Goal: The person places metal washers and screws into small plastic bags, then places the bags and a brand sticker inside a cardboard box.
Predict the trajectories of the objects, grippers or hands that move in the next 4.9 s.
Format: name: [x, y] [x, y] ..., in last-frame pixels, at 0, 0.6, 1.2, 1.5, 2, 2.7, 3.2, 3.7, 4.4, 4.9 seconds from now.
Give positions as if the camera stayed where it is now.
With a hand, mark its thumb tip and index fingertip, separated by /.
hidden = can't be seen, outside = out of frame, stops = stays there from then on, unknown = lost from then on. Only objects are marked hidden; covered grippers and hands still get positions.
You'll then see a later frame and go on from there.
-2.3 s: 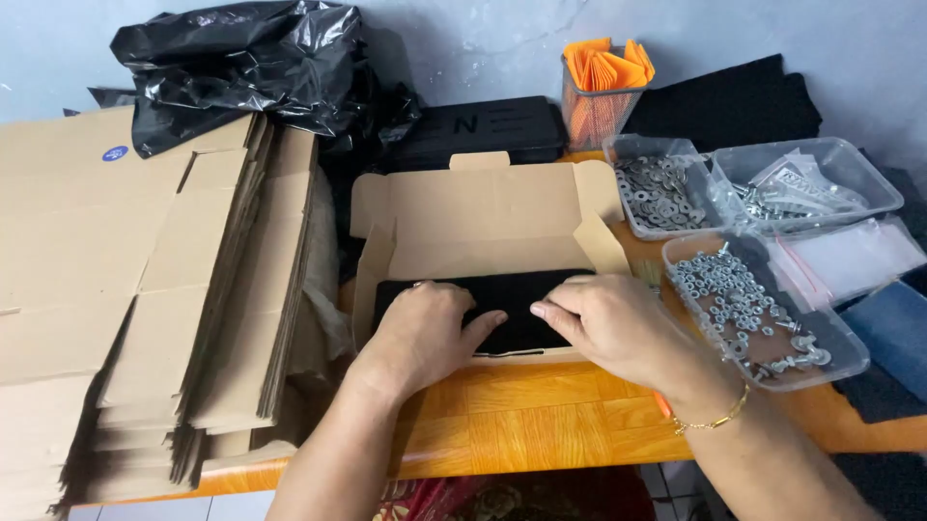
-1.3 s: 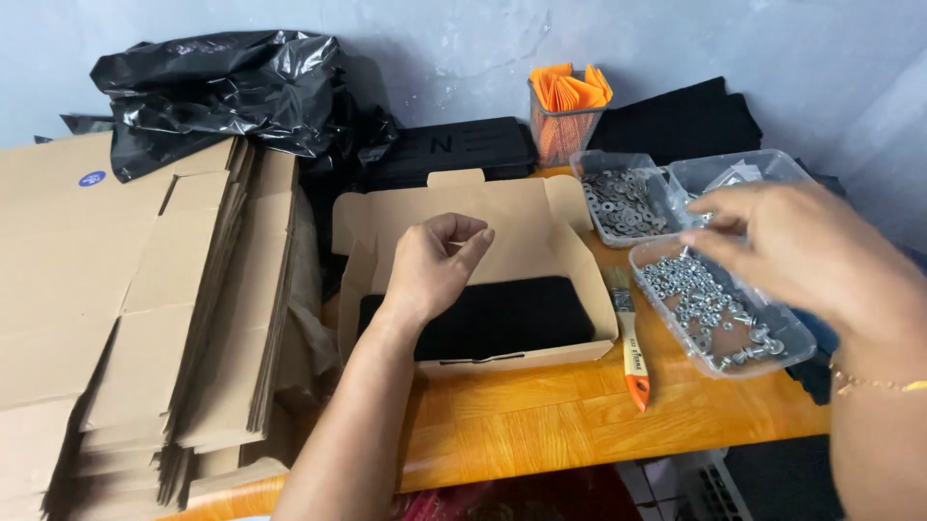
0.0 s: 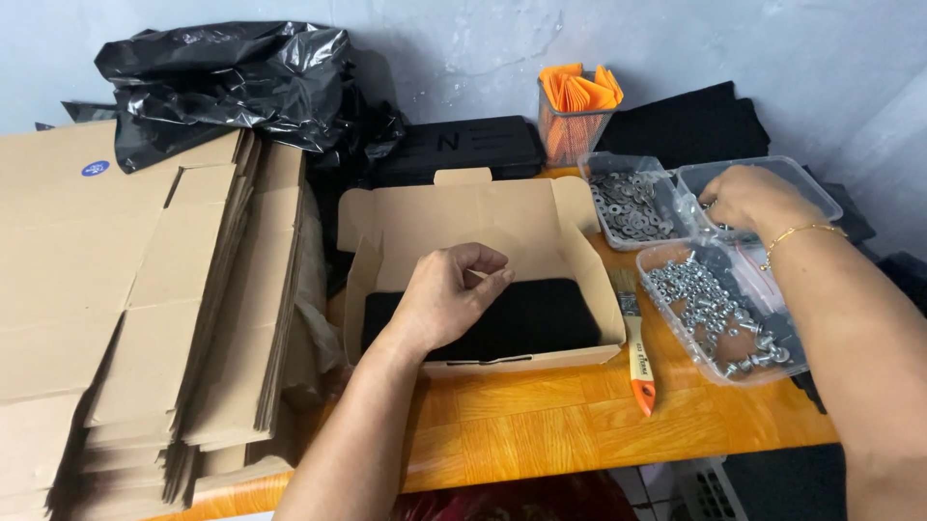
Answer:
small silver screw: hidden hidden hidden hidden hidden [506, 260] [509, 259] [497, 239] [497, 241] [508, 251]
left hand: [510, 273]/[505, 270] [509, 283]/[502, 277] [511, 294]/[506, 285] [514, 300]/[507, 292] [512, 298]/[504, 291] [505, 254]/[519, 258] [502, 261]/[513, 258] [489, 252]/[498, 242] [491, 249]/[495, 244] [502, 263]/[506, 254]
right hand: [722, 213]/[699, 201] [767, 203]/[769, 203] [716, 193]/[724, 210] [750, 203]/[760, 201] [733, 186]/[741, 213] [500, 273]/[498, 252] [508, 270]/[501, 244] [654, 217]/[645, 223] [645, 205]/[639, 202] [581, 222]/[576, 205]

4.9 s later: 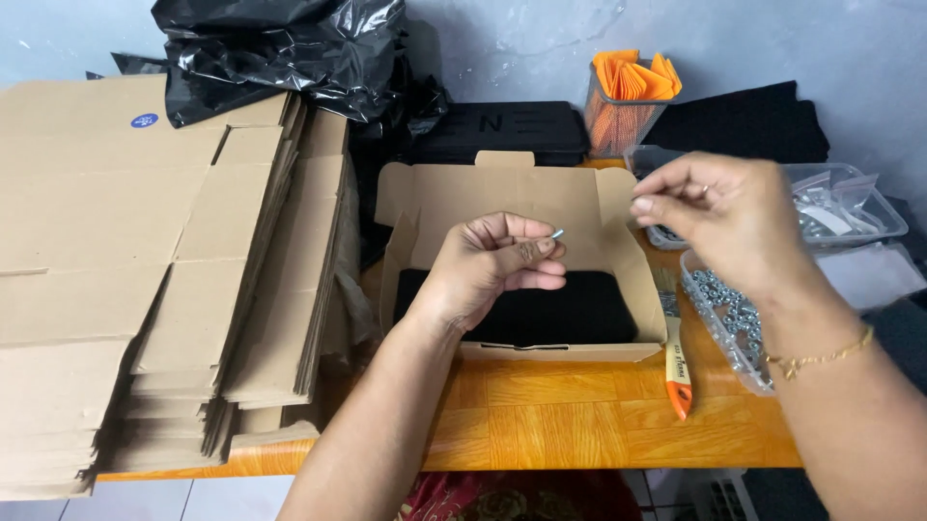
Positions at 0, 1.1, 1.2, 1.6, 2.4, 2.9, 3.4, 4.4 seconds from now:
small silver screw: [556, 234] [563, 239] [563, 245] [568, 256] [558, 259] [551, 252] stops
flat metal washer: [636, 211] [567, 237] [567, 243] [568, 255] [556, 259] [550, 252] stops
right hand: [636, 210]/[633, 192] [572, 248]/[566, 237] [570, 253]/[568, 243] [563, 256]/[566, 244] [568, 262]/[569, 241] [735, 258]/[740, 247] [733, 290]/[721, 300] [726, 288]/[726, 286]

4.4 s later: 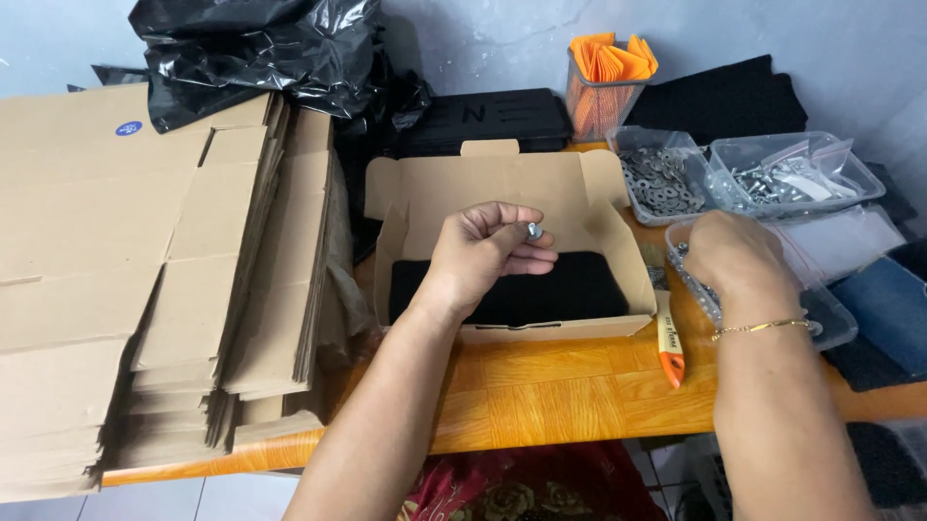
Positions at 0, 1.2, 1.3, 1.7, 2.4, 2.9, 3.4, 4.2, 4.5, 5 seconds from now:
small silver nut: hidden [525, 216] [518, 226] hidden hidden [530, 233] [531, 240] hidden hidden hidden
left hand: [526, 225]/[539, 222] [519, 225]/[533, 219] [515, 224]/[531, 221] [511, 230]/[525, 227] [520, 239]/[526, 239] [524, 237]/[531, 239] [525, 243]/[532, 243] [528, 244]/[535, 245] [526, 239]/[534, 242] [527, 236]/[534, 241]
right hand: [711, 261]/[711, 259] [528, 219]/[515, 208] [526, 226]/[509, 217] [521, 233]/[507, 229] [537, 242]/[517, 241] [537, 239]/[528, 235] [538, 244]/[527, 241] [539, 246]/[536, 243] [536, 235]/[540, 245] [537, 243]/[537, 243]

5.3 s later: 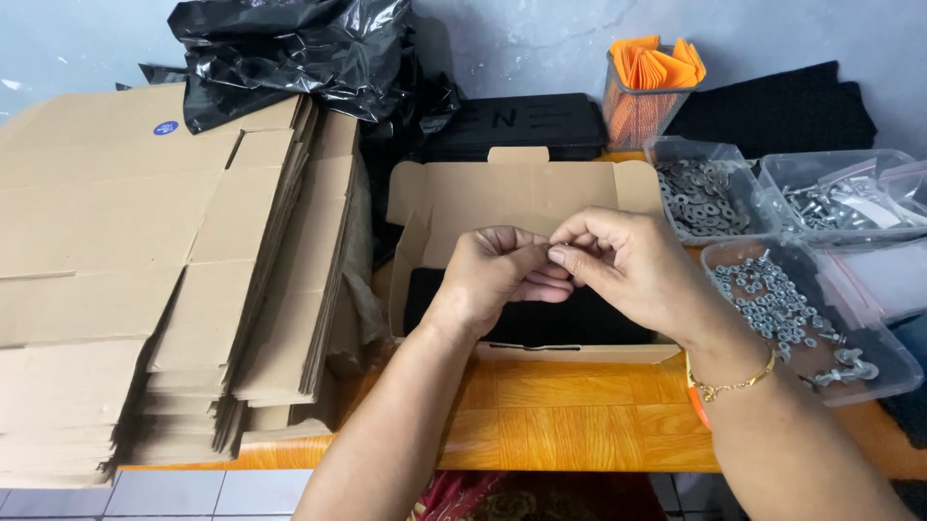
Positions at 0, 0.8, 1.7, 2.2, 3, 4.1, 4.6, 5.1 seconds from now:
right hand: [556, 253]/[545, 252] [556, 251]/[550, 252] [554, 265]/[561, 228] [558, 242]/[546, 235] [561, 229]/[558, 231] [564, 231]/[581, 258] [565, 232]/[574, 254] [561, 245]/[568, 260]

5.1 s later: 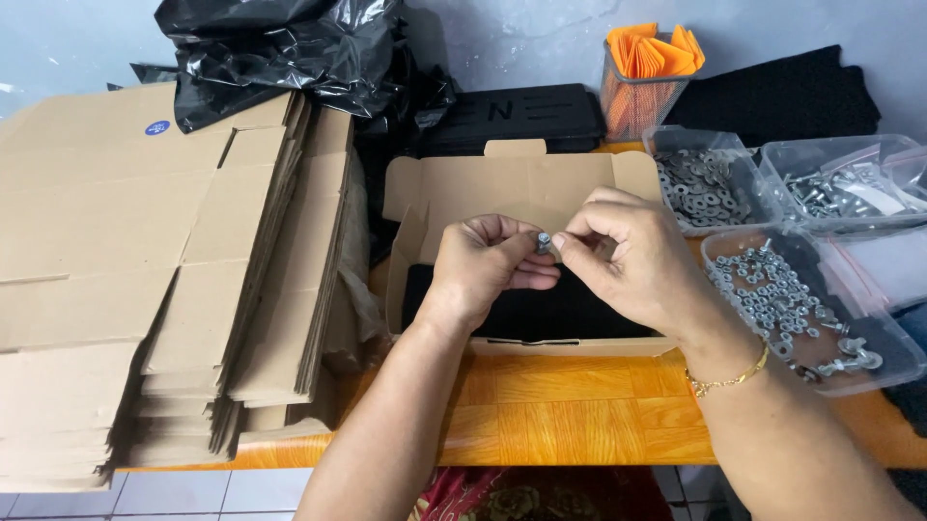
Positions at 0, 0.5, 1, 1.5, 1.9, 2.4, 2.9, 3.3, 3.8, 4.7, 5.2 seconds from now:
right hand: [557, 237]/[564, 252] [549, 245]/[558, 243] [549, 244]/[552, 232] [548, 242]/[547, 235] [547, 241]/[553, 238] [546, 240]/[549, 237] [550, 248]/[542, 241] stops

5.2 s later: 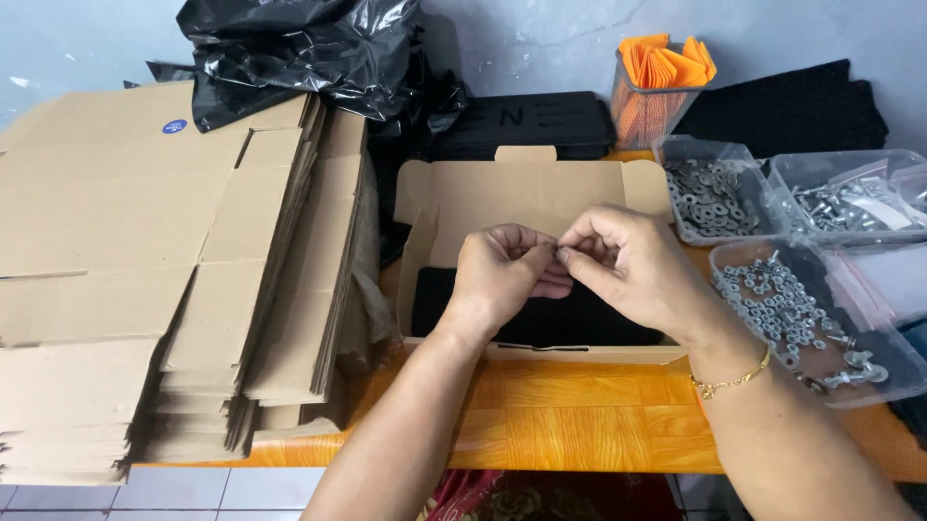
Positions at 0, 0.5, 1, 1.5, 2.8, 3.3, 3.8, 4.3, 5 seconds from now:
small silver screw: [558, 252] [556, 251] [556, 250] [565, 234] [568, 231] [564, 238] [561, 244] stops
left hand: [550, 245]/[561, 252] [552, 248]/[563, 252] [550, 245]/[561, 250] [542, 224]/[561, 230] [555, 223]/[580, 244] [559, 235]/[573, 255] [553, 241]/[564, 262] [554, 234]/[569, 255] [554, 242]/[566, 263]
right hand: [557, 257]/[554, 251] [562, 253]/[565, 257] [557, 258]/[556, 252] [573, 231]/[568, 219] [578, 222]/[573, 206] [572, 236]/[569, 220] [560, 253]/[563, 233] [572, 235]/[569, 227] [567, 248]/[563, 239]

